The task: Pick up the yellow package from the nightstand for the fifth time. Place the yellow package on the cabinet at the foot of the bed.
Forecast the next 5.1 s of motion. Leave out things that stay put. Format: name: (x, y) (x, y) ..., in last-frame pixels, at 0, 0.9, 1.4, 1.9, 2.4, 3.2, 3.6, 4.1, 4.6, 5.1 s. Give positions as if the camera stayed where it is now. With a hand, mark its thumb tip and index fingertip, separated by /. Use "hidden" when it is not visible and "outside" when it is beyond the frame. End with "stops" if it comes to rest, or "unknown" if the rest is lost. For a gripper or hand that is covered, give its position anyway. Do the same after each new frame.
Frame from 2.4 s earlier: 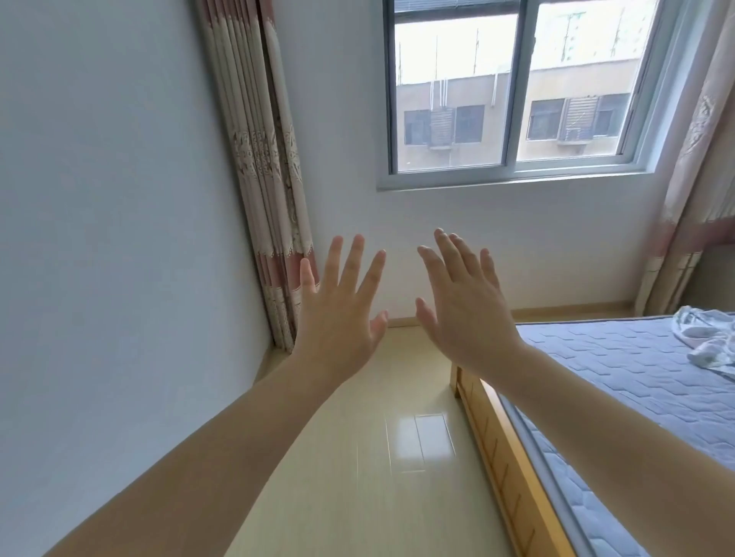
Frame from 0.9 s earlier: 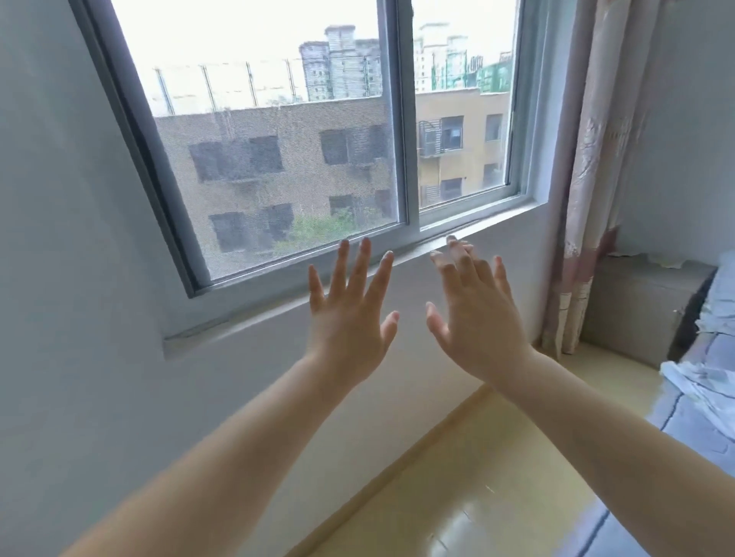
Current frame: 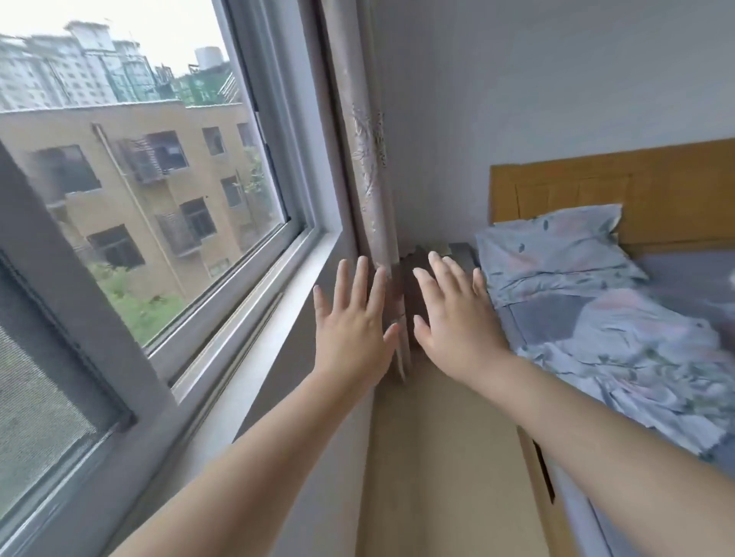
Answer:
yellow packet with printed beige back: hidden hidden (401, 255) (401, 255) (401, 255) (411, 253) (417, 255) (423, 255) (428, 251) (428, 214)
bunch of yellow packets: hidden hidden hidden (443, 213) (440, 247) (434, 239) (430, 249) (436, 247) (446, 242) (444, 213)
left hand: (398, 315)/(380, 259) (435, 195)/(431, 175) (451, 184)/(448, 170) (440, 210)/(435, 204) (413, 252)/(407, 246) (412, 257)/(406, 245) (411, 258)/(417, 246) (422, 258)/(417, 255) (426, 252)/(426, 251) (430, 217)/(428, 216)
right hand: (420, 323)/(424, 276) (445, 184)/(449, 170) (459, 178)/(463, 168) (449, 206)/(450, 202) (441, 248)/(446, 249) (433, 242)/(435, 240) (426, 249)/(435, 247) (434, 250)/(437, 248) (444, 243)/(444, 244) (442, 215)/(442, 216)

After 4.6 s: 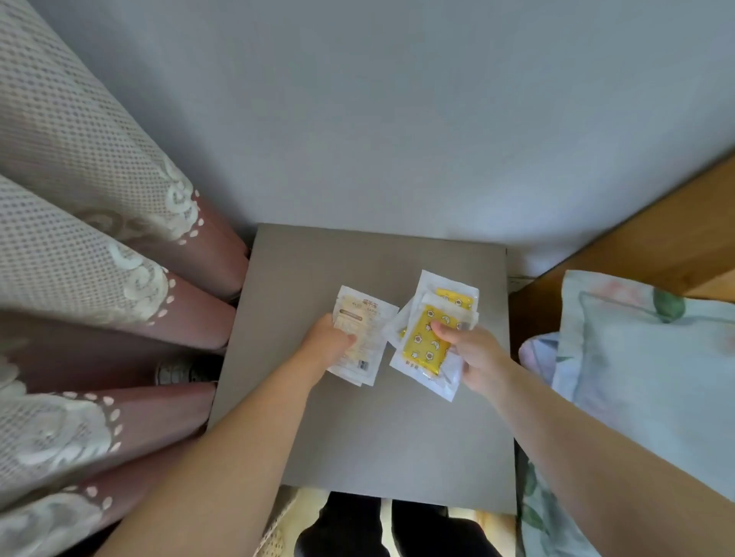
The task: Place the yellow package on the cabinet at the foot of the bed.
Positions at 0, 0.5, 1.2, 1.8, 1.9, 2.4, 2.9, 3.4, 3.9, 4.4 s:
yellow packet with printed beige back: (357, 331) (350, 360) outside hidden hidden hidden hidden hidden hidden hidden
bunch of yellow packets: (433, 334) (477, 408) outside hidden hidden hidden hidden hidden hidden hidden
left hand: (350, 335)/(351, 325) (359, 388)/(349, 347) outside unknown
right hand: (425, 328)/(423, 319) (461, 384)/(450, 344) outside unknown

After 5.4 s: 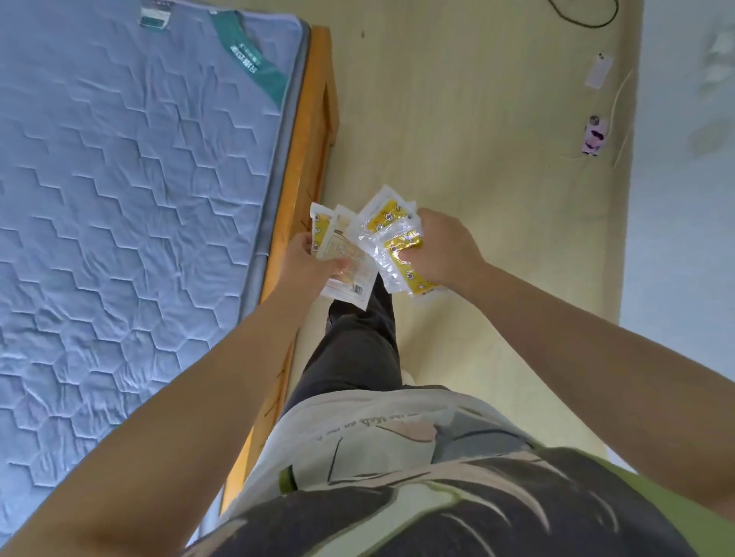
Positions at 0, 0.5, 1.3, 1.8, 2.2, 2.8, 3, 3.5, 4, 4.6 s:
yellow packet with printed beige back: (347, 255) (226, 77) outside outside outside outside outside outside outside outside
bunch of yellow packets: (396, 241) (243, 5) outside outside outside outside outside outside outside outside
left hand: (350, 261)/(328, 238) (214, 57)/(191, 56) outside outside outside outside outside outside outside outside
right hand: (403, 245)/(408, 231) (248, 8)/outside outside outside outside outside outside outside outside outside

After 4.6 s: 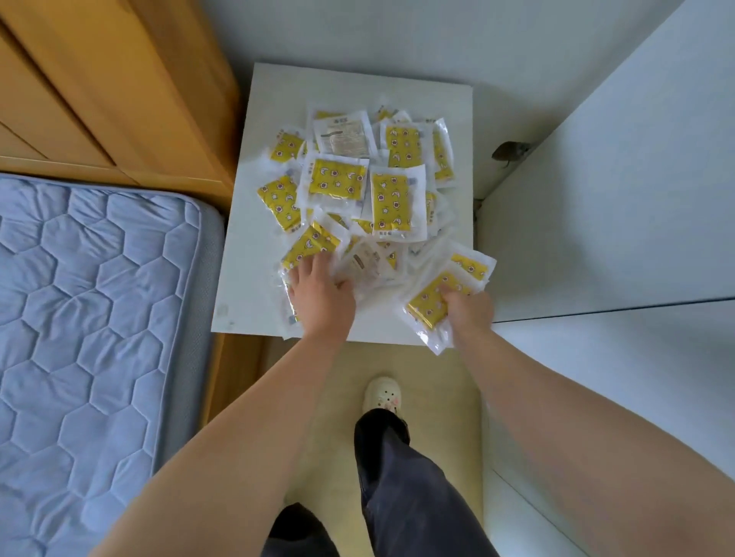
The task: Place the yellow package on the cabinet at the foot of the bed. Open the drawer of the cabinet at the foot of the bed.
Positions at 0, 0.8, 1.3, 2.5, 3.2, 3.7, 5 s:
yellow packet with printed beige back: (362, 270) (364, 285) (352, 314) stops
bunch of yellow packets: (442, 294) (417, 286) stops
white cabinet drawer: (347, 332) (347, 332) (347, 332) (358, 319) (350, 381) (341, 447) (333, 454)
left hand: (338, 282)/(328, 254) (347, 290)/(321, 249) (322, 351)/(318, 310) (348, 359)/(351, 329) (360, 417)/(350, 399) (366, 501)/(350, 486) (319, 392)/(331, 370)
right hand: (441, 282)/(451, 281) (442, 297)/(478, 292) (415, 358)/(447, 339) (404, 357)/(399, 331) (395, 418)/(392, 410) (385, 505)/(399, 495) (385, 390)/(382, 361)

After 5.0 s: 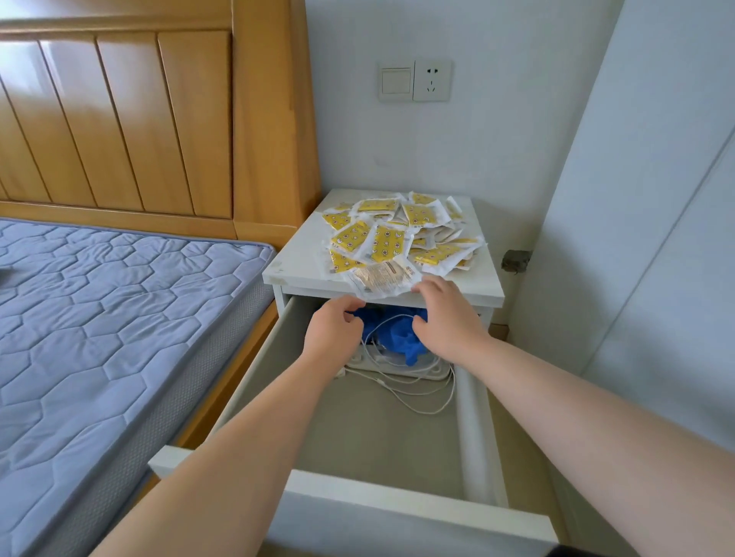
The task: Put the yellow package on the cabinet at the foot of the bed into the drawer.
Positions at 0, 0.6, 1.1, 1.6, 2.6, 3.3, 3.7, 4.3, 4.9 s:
yellow packet with printed beige back: (384, 274) (371, 282) (334, 315) (347, 333) (368, 344) (336, 366) (306, 427) (296, 467) (303, 469)
yellow packet with white border: (388, 242) (388, 242) (381, 267) (360, 311) (378, 341) (345, 361) (313, 424) (297, 467) (304, 468)
bunch of yellow packets: (440, 255) (440, 255) (440, 255) (440, 255) (434, 258) (419, 288) (375, 435) (350, 469) (340, 471)
left hand: (348, 318)/(363, 299) (359, 303)/(359, 294) (335, 307)/(334, 301) (338, 297)/(361, 310) (373, 331)/(377, 326) (345, 352)/(341, 350) (322, 410)/(303, 405) (313, 466)/(336, 426) (304, 468)/(314, 431)
right hand: (416, 311)/(413, 283) (401, 288)/(390, 304) (401, 299)/(381, 255) (405, 315)/(367, 306) (437, 244)/(456, 253) (429, 287)/(426, 278) (374, 422)/(387, 428) (355, 458)/(366, 407) (352, 453)/(340, 441)

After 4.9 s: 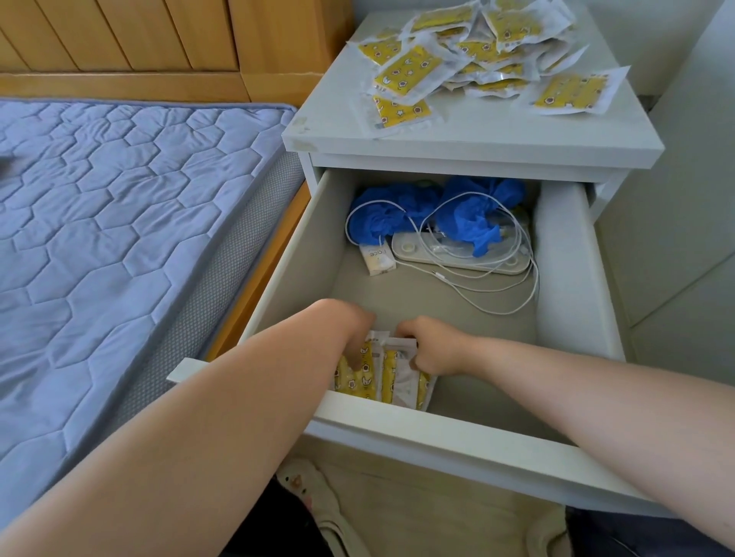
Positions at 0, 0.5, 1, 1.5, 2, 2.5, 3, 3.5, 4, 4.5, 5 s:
yellow packet with white border: (573, 92) (573, 92) (573, 92) (573, 92) (573, 92) (573, 92) (554, 101) (416, 182) (393, 224) (392, 220) (409, 230)
yellow packet with clear border: (402, 110) (402, 110) (402, 110) (402, 110) (402, 110) (402, 110) (402, 110) (402, 110) (401, 112) (393, 190) (409, 214)
yellow packet with white border: (410, 69) (410, 69) (410, 69) (410, 69) (410, 69) (410, 69) (410, 69) (410, 69) (410, 69) (410, 69) (427, 128)
left hand: (357, 369)/(365, 329) (356, 375)/(366, 336) (339, 369)/(362, 333) (344, 372)/(357, 334) (354, 380)/(359, 331) (399, 265)/(402, 252) (415, 189)/(431, 178) (376, 152)/(420, 172) (369, 205)/(381, 202) (392, 180)/(399, 187) (396, 204)/(400, 203)
right hand: (410, 355)/(395, 342) (408, 359)/(416, 358) (406, 377)/(411, 364) (404, 372)/(419, 381) (440, 343)/(446, 348) (476, 259)/(466, 265) (558, 111)/(577, 75) (478, 186)/(451, 187) (436, 154)/(422, 101) (420, 163)/(413, 171) (459, 135)/(447, 140)

